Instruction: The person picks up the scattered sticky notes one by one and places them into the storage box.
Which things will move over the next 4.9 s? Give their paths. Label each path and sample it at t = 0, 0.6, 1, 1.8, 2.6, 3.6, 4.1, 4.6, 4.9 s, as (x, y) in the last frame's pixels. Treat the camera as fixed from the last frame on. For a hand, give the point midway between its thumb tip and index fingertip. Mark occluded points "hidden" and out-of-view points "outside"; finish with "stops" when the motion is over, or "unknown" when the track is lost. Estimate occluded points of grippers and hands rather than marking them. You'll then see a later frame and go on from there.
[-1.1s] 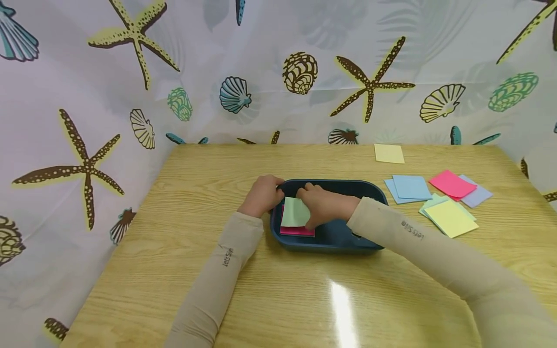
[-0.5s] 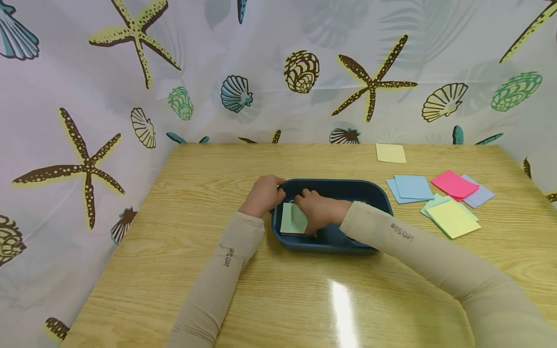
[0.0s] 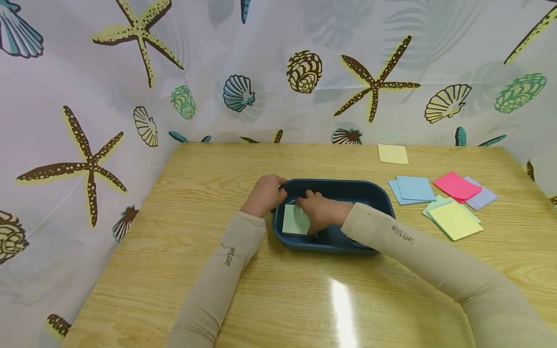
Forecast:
light blue sticky note pad: (416, 188) (416, 188) (416, 188) (413, 189) (412, 190) (379, 159) (321, 193) (301, 214) (297, 217)
right hand: (302, 219) (303, 212) (354, 161) (401, 186) (400, 185) (373, 164) (322, 191) (300, 213) (297, 216)

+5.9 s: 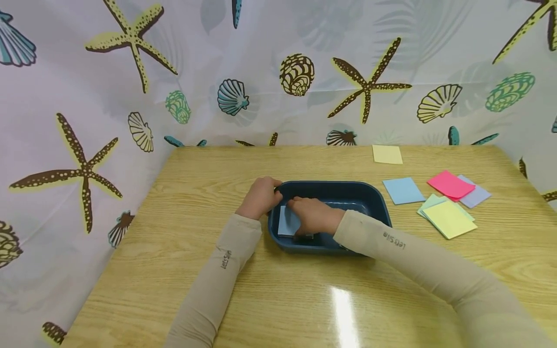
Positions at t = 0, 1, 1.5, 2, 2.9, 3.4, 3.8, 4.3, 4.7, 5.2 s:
bright pink sticky note pad: (451, 185) (451, 185) (449, 186) (449, 185) (448, 185) (449, 182) (448, 179) (407, 161) (355, 177) (333, 214)
right hand: (292, 222) (392, 160) (437, 179) (439, 184) (438, 182) (439, 180) (437, 174) (397, 161) (349, 180) (329, 213)

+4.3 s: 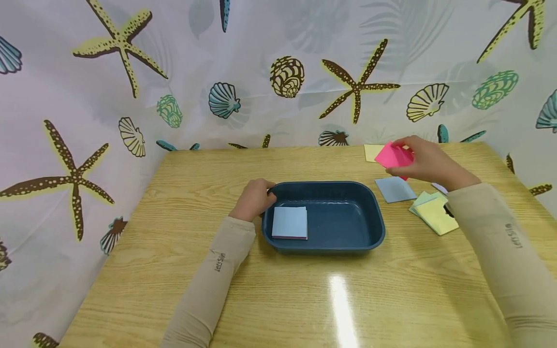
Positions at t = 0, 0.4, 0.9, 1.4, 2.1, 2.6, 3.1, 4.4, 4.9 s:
bright pink sticky note pad: (396, 159) (344, 177) (325, 214) (321, 223) stops
right hand: (387, 160) (340, 179) (322, 213) (316, 221) (315, 223) (340, 163) (386, 187) stops

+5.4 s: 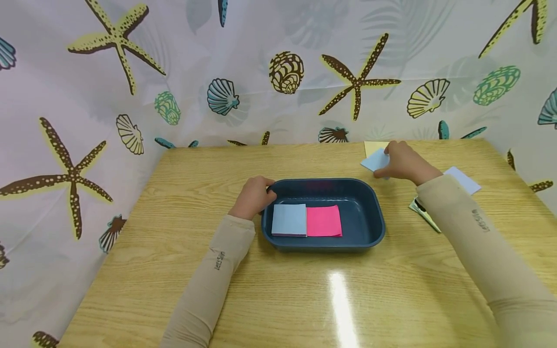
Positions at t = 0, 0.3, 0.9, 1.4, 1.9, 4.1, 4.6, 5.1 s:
light blue sticky note pad: (378, 162) (360, 158) (323, 200) (322, 218) (320, 220) (324, 222) stops
right hand: (377, 165) (360, 163) (323, 202) (321, 217) (319, 219) unknown

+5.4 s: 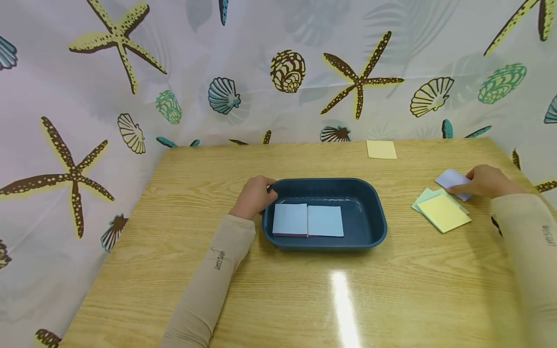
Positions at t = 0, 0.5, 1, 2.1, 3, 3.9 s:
lavender sticky note pad: (454, 182) (455, 177) (403, 167) (323, 217) stops
right hand: (452, 186) (449, 178) (397, 168) (323, 215) (317, 219) (328, 192)

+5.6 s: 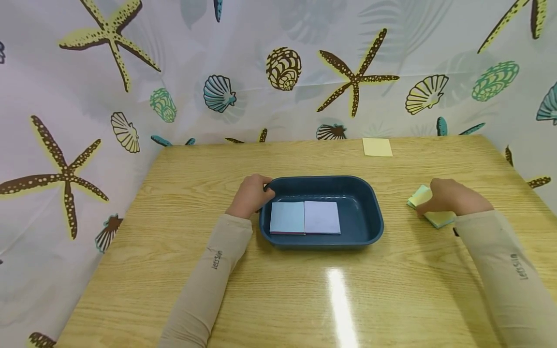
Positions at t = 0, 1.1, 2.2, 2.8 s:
yellow sticky note pad: (427, 200) (332, 202) (319, 218) (319, 218)
right hand: (419, 203) (326, 202) (312, 216) (312, 216)

